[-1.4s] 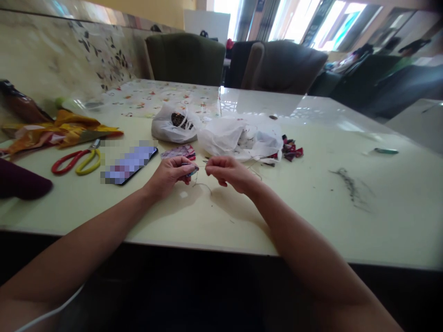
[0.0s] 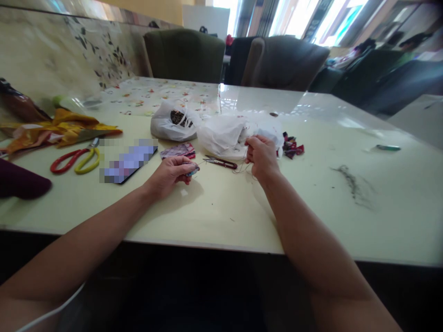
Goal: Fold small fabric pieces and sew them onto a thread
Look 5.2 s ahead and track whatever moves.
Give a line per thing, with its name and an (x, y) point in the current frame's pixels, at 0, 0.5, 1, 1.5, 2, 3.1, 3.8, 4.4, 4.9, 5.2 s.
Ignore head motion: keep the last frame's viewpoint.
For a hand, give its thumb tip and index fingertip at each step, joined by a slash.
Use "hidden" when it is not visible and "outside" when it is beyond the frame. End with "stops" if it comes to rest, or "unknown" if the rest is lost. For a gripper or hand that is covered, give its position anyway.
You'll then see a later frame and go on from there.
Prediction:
sewing needle with thread: (245, 145) (199, 167) (204, 159) (200, 163) (200, 164) (199, 164) (200, 163) (199, 166) (198, 161) (198, 162)
right hand: (245, 138)/(250, 142) (197, 167)/(202, 170) (205, 157)/(207, 163) (202, 164)/(202, 169) (204, 165)/(204, 170) (203, 165)/(203, 173) (202, 164)/(203, 171) (201, 165)/(201, 173) (201, 163)/(198, 167) (201, 163)/(199, 166)

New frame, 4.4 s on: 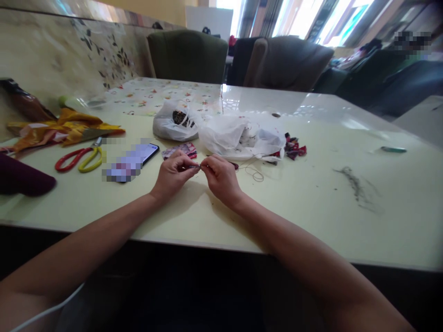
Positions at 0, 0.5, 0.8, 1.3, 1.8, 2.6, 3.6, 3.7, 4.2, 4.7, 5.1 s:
sewing needle with thread: (200, 166) (199, 161) (199, 162) (201, 165) (202, 164) (204, 162) (207, 157) (200, 165) (200, 165) (199, 164) (282, 119)
right hand: (203, 165)/(202, 173) (202, 163)/(199, 167) (202, 163)/(200, 166) (201, 164)/(201, 169) (204, 163)/(205, 166) (206, 160)/(206, 162) (209, 157)/(210, 161) (202, 163)/(203, 168) (199, 172)/(194, 183) (214, 149)/(209, 154) (315, 106)/(307, 111)

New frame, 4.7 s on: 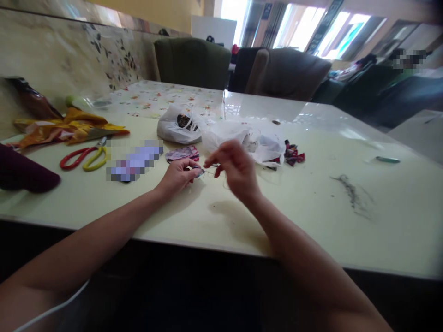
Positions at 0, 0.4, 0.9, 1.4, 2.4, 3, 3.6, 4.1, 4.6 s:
sewing needle with thread: (204, 167) (283, 127) (230, 153) (204, 169) (283, 141) (207, 174) (263, 143) (215, 169) (252, 146)
right hand: (219, 153)/(214, 158) (314, 117)/(307, 121) (227, 144)/(233, 151) (202, 169)/(205, 173) (284, 136)/(282, 139) (206, 174)/(208, 176) (262, 143)/(260, 144) (213, 169)/(218, 173) (253, 146)/(254, 149)

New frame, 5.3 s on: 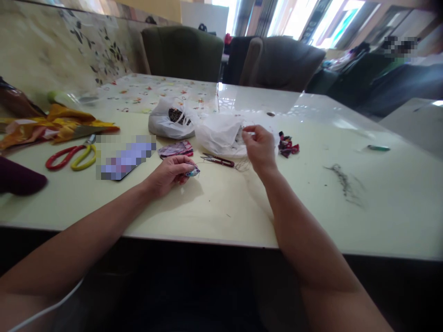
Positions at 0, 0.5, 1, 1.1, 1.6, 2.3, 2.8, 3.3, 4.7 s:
sewing needle with thread: (243, 131) (197, 166) (199, 164) (200, 165) (202, 160) (201, 157) (197, 163) (204, 155) (197, 162)
left hand: (197, 167)/(194, 168) (196, 164)/(193, 164) (196, 163)/(193, 164) (197, 165)/(194, 166) (200, 169)/(196, 170) (198, 167)/(195, 168) (195, 163)/(192, 161) stops
right hand: (242, 134)/(240, 136) (196, 167)/(199, 171) (199, 163)/(200, 165) (199, 163)/(202, 168) (202, 161)/(206, 166) (204, 154)/(205, 160) (196, 163)/(200, 168) (206, 157)/(208, 161) (199, 163)/(198, 166)

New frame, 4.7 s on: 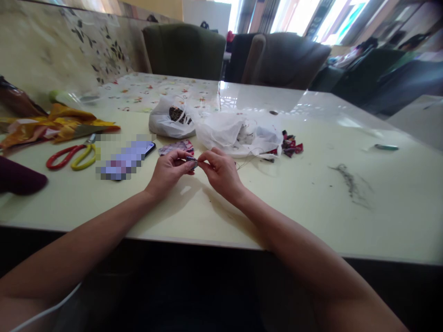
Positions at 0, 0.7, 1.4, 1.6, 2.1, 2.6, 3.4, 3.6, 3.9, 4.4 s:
small folded patterned fabric piece: (193, 164) (194, 163) (194, 165) (194, 164) (194, 164) (194, 164) (193, 161) (196, 165) (199, 168) (203, 176)
left hand: (199, 163)/(192, 158) (199, 162)/(192, 158) (196, 160)/(193, 159) (195, 160)/(192, 159) (194, 160)/(191, 159) (195, 162)/(191, 161) (192, 158)/(191, 158) (196, 162)/(195, 162) (199, 164)/(199, 163) (206, 175)/(203, 175)
right hand: (200, 162)/(199, 166) (201, 162)/(200, 166) (202, 162)/(201, 166) (202, 161)/(201, 166) (202, 162)/(201, 167) (203, 163)/(204, 169) (202, 162)/(205, 166) (203, 163)/(206, 167) (205, 154)/(208, 161) (205, 156)/(211, 159)

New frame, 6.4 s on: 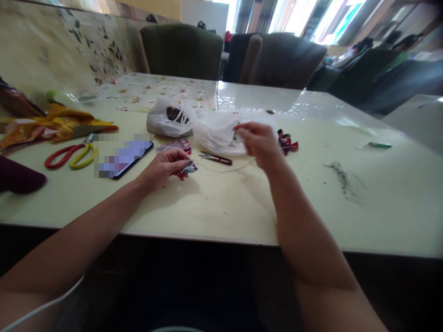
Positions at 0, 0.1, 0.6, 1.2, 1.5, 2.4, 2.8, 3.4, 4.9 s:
sewing needle with thread: (235, 129) (210, 145) (227, 144) (238, 140) (222, 142) (198, 160) (197, 161) (196, 162) (212, 155)
right hand: (239, 130)/(238, 130) (216, 148)/(214, 148) (227, 145)/(239, 145) (241, 140)/(244, 145) (222, 143)/(221, 145) (199, 164)/(202, 169) (199, 164)/(201, 168) (198, 163)/(201, 169) (212, 153)/(217, 158)

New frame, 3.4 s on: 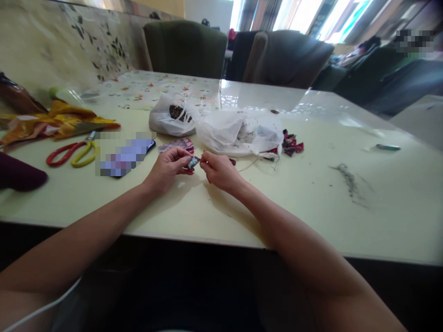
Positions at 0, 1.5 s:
sewing needle with thread: (199, 161) (215, 155)
right hand: (201, 163)/(205, 169) (215, 153)/(221, 158)

